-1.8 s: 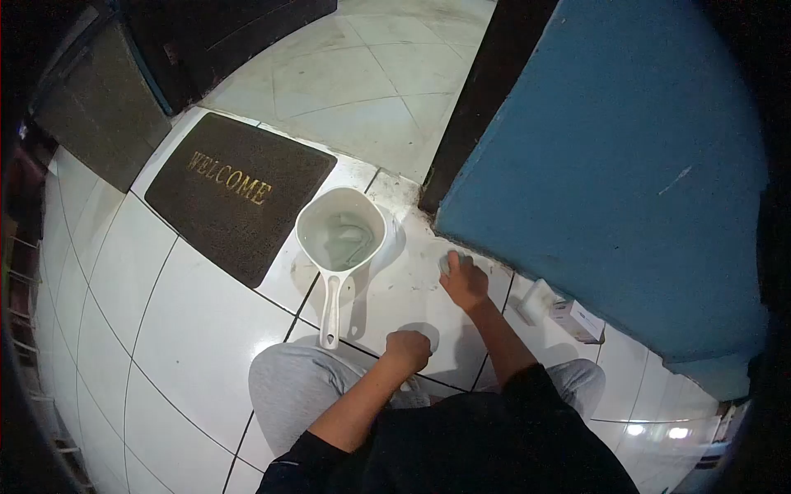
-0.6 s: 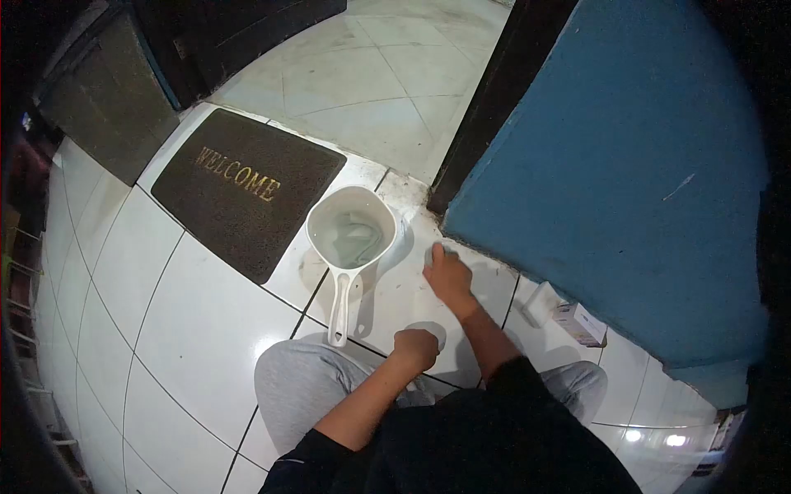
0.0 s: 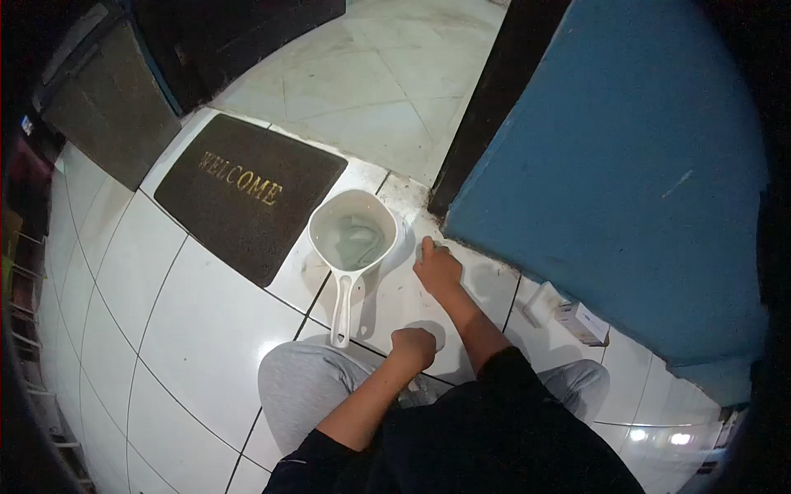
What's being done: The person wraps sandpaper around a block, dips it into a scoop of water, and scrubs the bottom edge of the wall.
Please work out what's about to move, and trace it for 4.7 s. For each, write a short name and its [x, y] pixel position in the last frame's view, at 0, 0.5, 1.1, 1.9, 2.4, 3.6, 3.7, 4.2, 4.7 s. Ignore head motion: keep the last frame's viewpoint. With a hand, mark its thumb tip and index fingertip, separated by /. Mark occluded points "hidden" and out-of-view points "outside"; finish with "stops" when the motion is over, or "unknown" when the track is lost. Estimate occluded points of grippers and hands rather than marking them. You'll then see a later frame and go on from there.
small grey-green wad of sandpaper: [429, 251] [429, 264] [424, 249] [433, 268] [439, 241] [449, 252] [453, 249] [447, 247] [460, 245]
right hand: [419, 262]/[427, 247] [419, 276]/[430, 258] [411, 261]/[422, 247] [422, 281]/[432, 266] [430, 253]/[443, 238] [444, 263]/[451, 241] [444, 264]/[449, 239] [445, 258]/[453, 234] [449, 257]/[462, 232]

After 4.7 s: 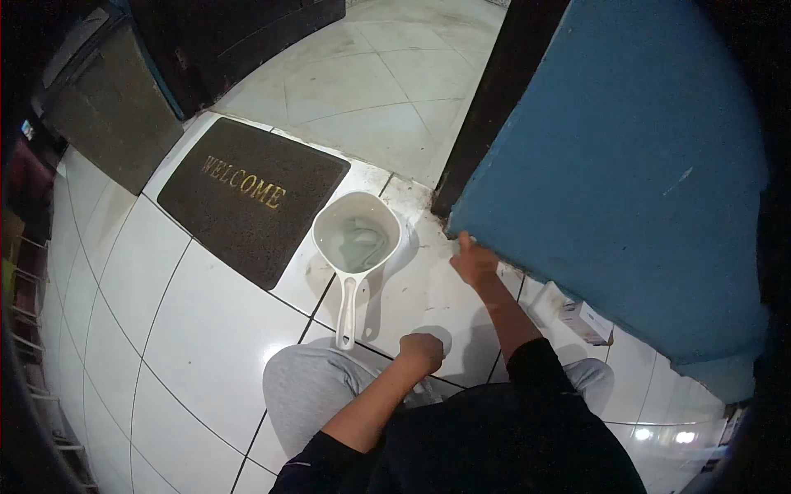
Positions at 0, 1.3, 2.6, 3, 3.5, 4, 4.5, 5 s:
small grey-green wad of sandpaper: [463, 246] [456, 248] [475, 303] [480, 257] [490, 275] [499, 294] [500, 313] [506, 312]
right hand: [453, 258]/[466, 233] [445, 262]/[453, 243] [459, 310]/[476, 290] [469, 264]/[485, 244] [478, 282]/[495, 267] [487, 302]/[505, 286] [488, 320]/[504, 307] [494, 319]/[511, 301]

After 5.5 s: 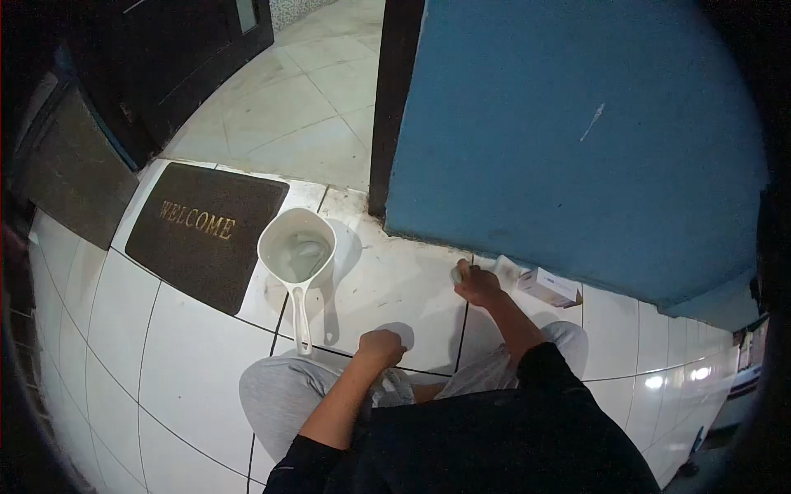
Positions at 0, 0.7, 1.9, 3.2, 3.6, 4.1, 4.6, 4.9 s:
small grey-green wad of sandpaper: [461, 274] [460, 260] [450, 274] [422, 255] [393, 249] [383, 279] [375, 261] [372, 247]
right hand: [460, 284]/[464, 261] [460, 271]/[461, 255] [449, 285]/[448, 264] [416, 265]/[421, 244] [390, 262]/[393, 245] [380, 295]/[382, 275] [370, 274]/[376, 255] [367, 260]/[373, 241]

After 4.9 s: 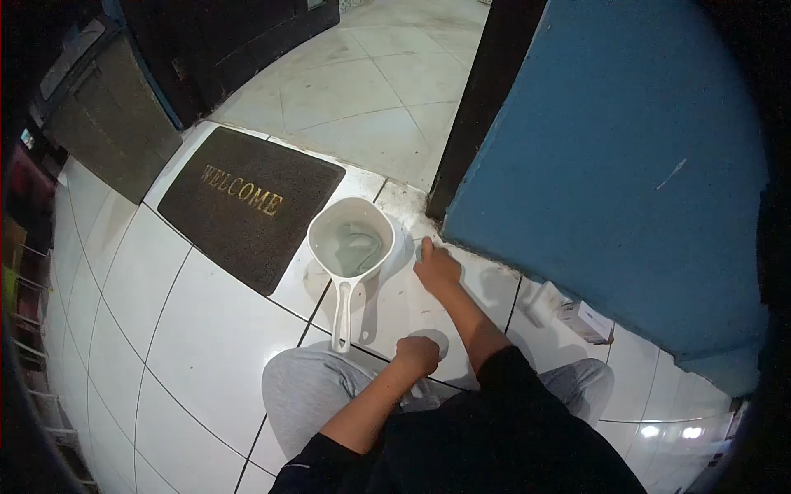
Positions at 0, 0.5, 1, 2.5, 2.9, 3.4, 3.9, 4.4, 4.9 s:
small grey-green wad of sandpaper: [426, 251] [451, 304] [457, 352] [488, 284] [476, 269] [517, 267] [516, 266] [500, 280] [519, 272]
left hand: [441, 357]/[425, 357] [433, 359]/[425, 355] [448, 375]/[454, 345] [485, 301]/[490, 283] [472, 284]/[485, 271] [509, 282]/[525, 268] [515, 278]/[524, 267] [495, 289]/[509, 267] [523, 282]/[519, 264]
right hand: [419, 263]/[429, 245] [446, 318]/[454, 297] [443, 364]/[457, 333] [549, 317]/[548, 303] [557, 316]/[554, 302] [562, 316]/[560, 303] stops

